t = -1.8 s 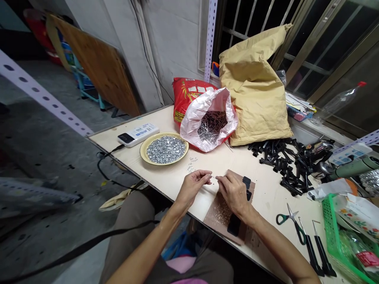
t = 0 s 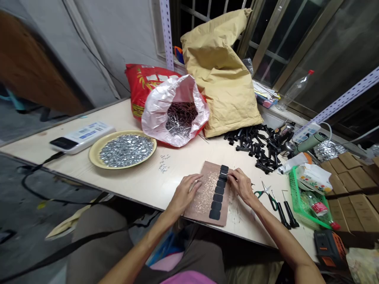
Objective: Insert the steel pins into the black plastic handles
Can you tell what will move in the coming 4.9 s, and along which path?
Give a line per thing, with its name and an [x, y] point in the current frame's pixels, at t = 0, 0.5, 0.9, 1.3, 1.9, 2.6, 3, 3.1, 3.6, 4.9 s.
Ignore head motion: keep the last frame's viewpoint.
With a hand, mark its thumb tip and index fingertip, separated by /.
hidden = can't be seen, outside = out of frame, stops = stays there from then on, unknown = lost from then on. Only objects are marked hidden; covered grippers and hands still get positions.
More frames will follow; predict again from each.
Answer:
black handle with steel pin: [230, 176] [219, 204] [223, 189] [222, 197] outside hidden hidden hidden hidden hidden
bunch of black plastic handles: hidden hidden hidden hidden hidden [254, 166] [247, 168] [248, 167] [238, 163] [234, 164]
left hand: [201, 183]/[205, 177] [203, 191]/[208, 180] [202, 192]/[208, 180] [200, 192]/[208, 180] [201, 194]/[205, 183] [205, 191]/[212, 179] [240, 170]/[243, 164] [241, 169]/[246, 162] [241, 163]/[239, 163] [242, 167]/[242, 163]
right hand: [228, 174]/[225, 176] [223, 195]/[219, 199] [226, 188]/[222, 193] [225, 198]/[221, 202] outside [260, 162]/[262, 159] [255, 164]/[252, 163] [254, 165]/[251, 166] [249, 174]/[247, 174] [258, 162]/[254, 161]

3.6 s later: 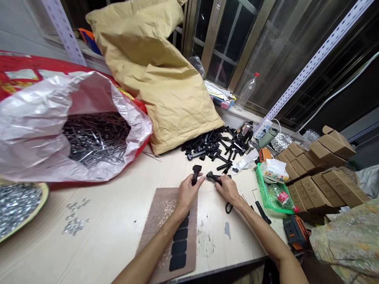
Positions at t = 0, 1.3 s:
bunch of black plastic handles: [203, 175] [196, 179]
right hand: [217, 183]/[216, 183] [226, 166]/[221, 165]

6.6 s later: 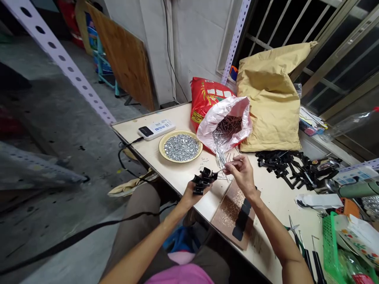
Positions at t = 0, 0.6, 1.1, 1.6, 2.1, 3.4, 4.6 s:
brown board with black pads: [236, 215] [236, 215] [236, 215] [236, 215] [242, 217] [244, 222] [244, 222]
bunch of black plastic handles: [204, 181] [207, 179] [212, 186] [209, 185] [206, 183] [213, 184] [218, 179]
left hand: [213, 186]/[209, 178] [214, 187]/[213, 185] [222, 194]/[218, 187] unknown
right hand: [226, 163]/[232, 161] [241, 179]/[240, 179] [231, 179]/[229, 181] [223, 191]/[223, 195] [219, 198]/[218, 201] [230, 174]/[230, 178] [228, 171]/[224, 169]

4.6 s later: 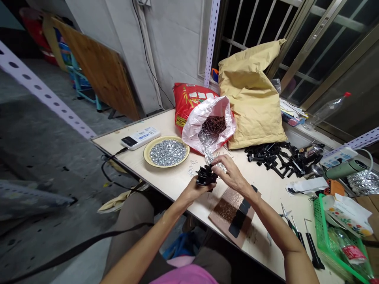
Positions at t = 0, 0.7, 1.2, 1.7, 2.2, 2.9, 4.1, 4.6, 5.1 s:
bunch of black plastic handles: [205, 176] [197, 174] [206, 176] [201, 172] [205, 172] [210, 173] [214, 165] [214, 164] [227, 162]
left hand: [218, 185]/[215, 179] [209, 181]/[207, 178] [213, 183]/[209, 181] [208, 179]/[202, 178] unknown
right hand: [211, 166]/[209, 165] [221, 161]/[219, 158] [211, 165]/[208, 164] [220, 173]/[219, 177] [227, 163]/[221, 166] [215, 171]/[210, 175] [209, 166]/[210, 166] [212, 164]/[212, 167] [216, 161]/[217, 161]

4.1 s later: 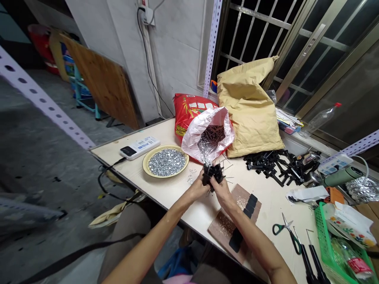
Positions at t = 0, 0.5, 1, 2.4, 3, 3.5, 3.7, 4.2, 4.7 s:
bunch of black plastic handles: [213, 174] [212, 173] [225, 171] [221, 174] [217, 173] [207, 173] [207, 176] [206, 181] [203, 183]
left hand: [215, 183]/[212, 174] [214, 175]/[209, 177] [203, 169]/[199, 173] [203, 173]/[202, 173] [203, 178]/[205, 178] [208, 172]/[209, 169] [213, 174]/[214, 174] [216, 180]/[212, 179] [213, 190]/[209, 186]
right hand: [208, 175]/[209, 176] [211, 174]/[211, 176] [215, 170]/[216, 170] [213, 172]/[216, 167] [212, 172]/[213, 169] [210, 175]/[210, 172] [205, 179]/[205, 176] [210, 169]/[203, 176] [254, 195]/[254, 190]

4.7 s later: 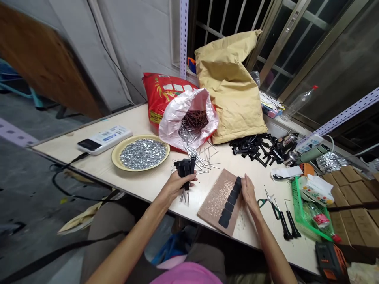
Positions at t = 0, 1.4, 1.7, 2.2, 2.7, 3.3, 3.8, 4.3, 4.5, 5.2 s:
bunch of black plastic handles: [186, 170] [197, 164] [192, 172] [194, 173] [190, 173] stops
left hand: [200, 176]/[195, 173] [192, 164]/[197, 162] [186, 163]/[190, 165] [179, 160]/[183, 159] [178, 161]/[181, 162] [178, 160]/[182, 162] [186, 154]/[186, 153] [180, 153]/[180, 152] [181, 156]/[183, 158] [190, 162]/[190, 162]
right hand: [241, 177]/[241, 173] [199, 179]/[199, 181] [199, 179]/[194, 183] [197, 175]/[194, 175] [186, 177]/[185, 178] [189, 167]/[184, 168] [154, 165]/[153, 167] [166, 146]/[166, 147] [191, 152]/[190, 156] [198, 164]/[197, 166]

